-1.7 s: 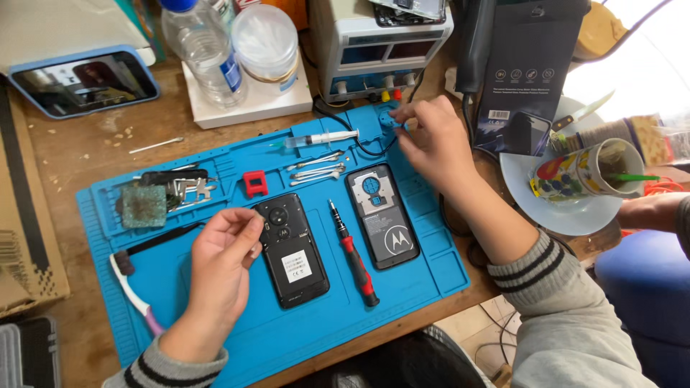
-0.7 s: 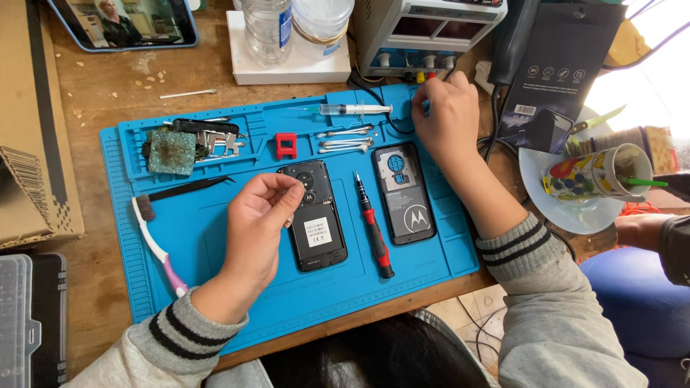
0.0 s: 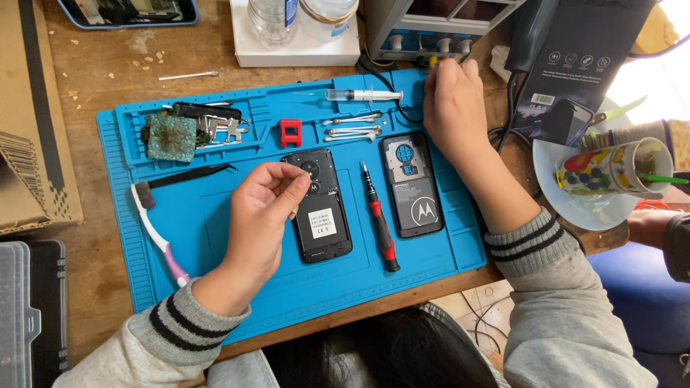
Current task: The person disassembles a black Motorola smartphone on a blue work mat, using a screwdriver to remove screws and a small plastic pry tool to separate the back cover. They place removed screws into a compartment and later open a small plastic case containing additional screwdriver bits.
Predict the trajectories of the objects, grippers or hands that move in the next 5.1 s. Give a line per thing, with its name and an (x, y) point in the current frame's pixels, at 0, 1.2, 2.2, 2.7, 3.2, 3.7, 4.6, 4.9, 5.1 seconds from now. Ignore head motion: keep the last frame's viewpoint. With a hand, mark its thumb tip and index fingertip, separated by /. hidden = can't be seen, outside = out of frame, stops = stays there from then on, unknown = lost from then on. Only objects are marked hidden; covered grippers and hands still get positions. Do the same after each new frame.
left hand: (307, 179)/(302, 175) (327, 191)/(320, 188) (333, 201)/(328, 199) (334, 202)/(327, 201) (340, 225)/(336, 227) (322, 223)/(333, 228) (340, 222)/(336, 223) (342, 221)/(338, 226) (346, 231)/(331, 242)
right hand: (436, 81)/(436, 85) (372, 203)/(371, 199) (387, 238)/(386, 214) (388, 252)/(388, 221) (382, 245)/(383, 219) (369, 248)/(370, 232) (353, 239)/(355, 226) (378, 227)/(370, 220) (386, 235)/(363, 234)

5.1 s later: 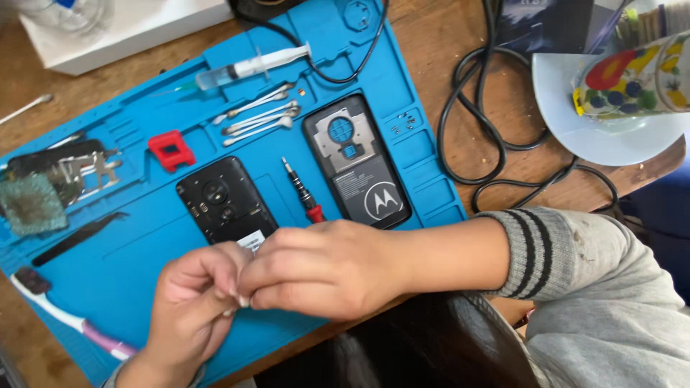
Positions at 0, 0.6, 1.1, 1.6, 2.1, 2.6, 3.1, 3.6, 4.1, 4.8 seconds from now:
left hand: (234, 290)/(228, 297) (266, 288)/(267, 291) (262, 268)/(263, 272) (246, 258)/(259, 225) (220, 246)/(240, 222) (222, 246)/(241, 231) (224, 248)/(244, 236) (229, 249)/(242, 241) (237, 257)/(249, 253) (241, 259)/(251, 254)
right hand: (274, 300)/(247, 299) (301, 269)/(289, 269) (276, 272)/(277, 259) (288, 184)/(295, 184) (395, 118)/(393, 118) (398, 116)/(389, 116) (410, 97)/(395, 107) (435, 109)/(431, 111) (425, 114)/(423, 106) (423, 118)/(427, 111)

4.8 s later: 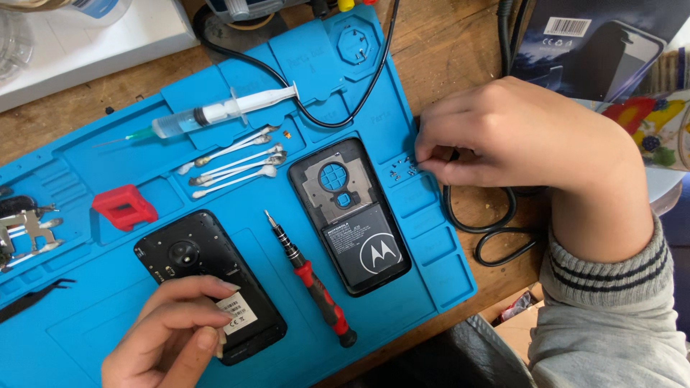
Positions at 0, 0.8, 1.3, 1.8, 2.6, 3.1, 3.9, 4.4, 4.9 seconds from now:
tiny metal screw: hidden hidden hidden hidden hidden hidden (414, 180) (374, 236) outside
left hand: (217, 326)/(229, 319) (218, 327)/(228, 319) (218, 329)/(231, 318) (218, 326)/(229, 316) (217, 330)/(230, 316) (219, 330)/(231, 318) (218, 328)/(232, 317) (220, 332)/(245, 321) outside/(229, 356)
right hand: (426, 171)/(430, 162) (427, 173)/(430, 167) (425, 176)/(428, 166) (422, 178)/(423, 167) (428, 188)/(422, 178) (424, 188)/(421, 176) (424, 182)/(425, 182) (383, 233)/(392, 224) outside

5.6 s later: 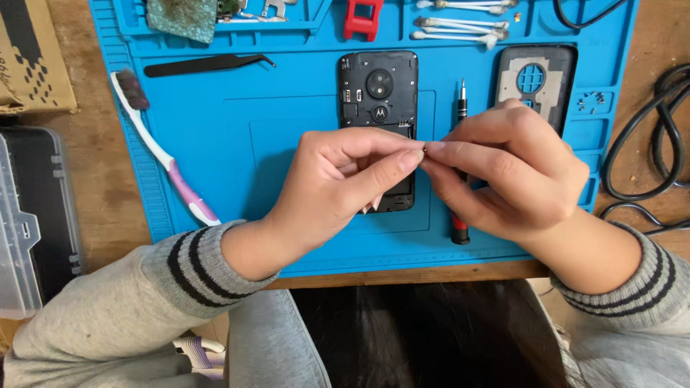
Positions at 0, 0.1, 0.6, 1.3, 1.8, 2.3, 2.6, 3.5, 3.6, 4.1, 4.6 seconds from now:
red and black precision screwdriver: (461, 172) (461, 172) (461, 172) (462, 160) (469, 159) (570, 174) (561, 192) (558, 190) (559, 190) (537, 230) (534, 234)
tiny metal screw: (425, 151) (421, 150) (415, 147) hidden hidden (420, 150) (417, 160) (415, 163) (415, 163) (405, 170) (402, 173)
left hand: (413, 160)/(425, 150) (414, 162)/(421, 151) (406, 150)/(418, 150) (416, 182)/(430, 199) (417, 185)/(424, 182) (407, 154)/(408, 151) (407, 158)/(408, 152) (410, 159)/(410, 159) (410, 159)/(410, 159) (414, 172)/(413, 167) (405, 164)/(415, 152)
right hand: (427, 158)/(435, 145) (429, 163)/(430, 145) (443, 157)/(423, 144) (499, 189)/(459, 197) (515, 216)/(461, 178) (668, 205)/(597, 192) (638, 218)/(631, 189) (628, 220)/(642, 180) (621, 220)/(642, 183) (552, 253)/(508, 199) (540, 254)/(506, 201)

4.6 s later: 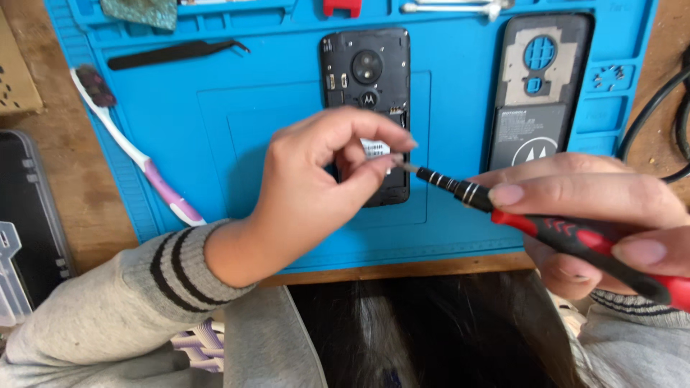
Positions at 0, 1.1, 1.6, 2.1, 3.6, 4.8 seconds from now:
red and black precision screwdriver: (539, 228) (460, 222) (425, 236) hidden hidden hidden
left hand: (396, 154)/(406, 142) (374, 125)/(348, 154) (371, 123)/(344, 156) (358, 190)/(361, 176) outside/(424, 343) outside/(415, 336)
right hand: (544, 251)/(508, 192) (459, 234)/(422, 192) (421, 269)/(399, 216) (391, 249)/(406, 213) (363, 240)/(402, 244) (360, 229)/(396, 199)

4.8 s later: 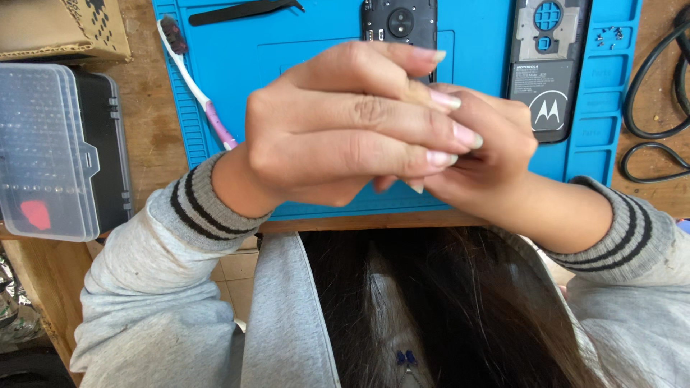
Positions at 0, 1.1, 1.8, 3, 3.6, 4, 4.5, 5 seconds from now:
left hand: (406, 167)/(445, 157) (388, 160)/(452, 162) (382, 157)/(456, 170) (385, 157)/(453, 168) (400, 165)/(442, 161) (433, 166)/(457, 181) (430, 152)/(446, 163) (429, 152)/(452, 63)
right hand: (393, 143)/(422, 120) (416, 150)/(422, 110) (410, 151)/(420, 152) (406, 149)/(427, 141) (383, 167)/(395, 103) (403, 166)/(419, 133) (416, 129)/(420, 156) (417, 138)/(428, 99)

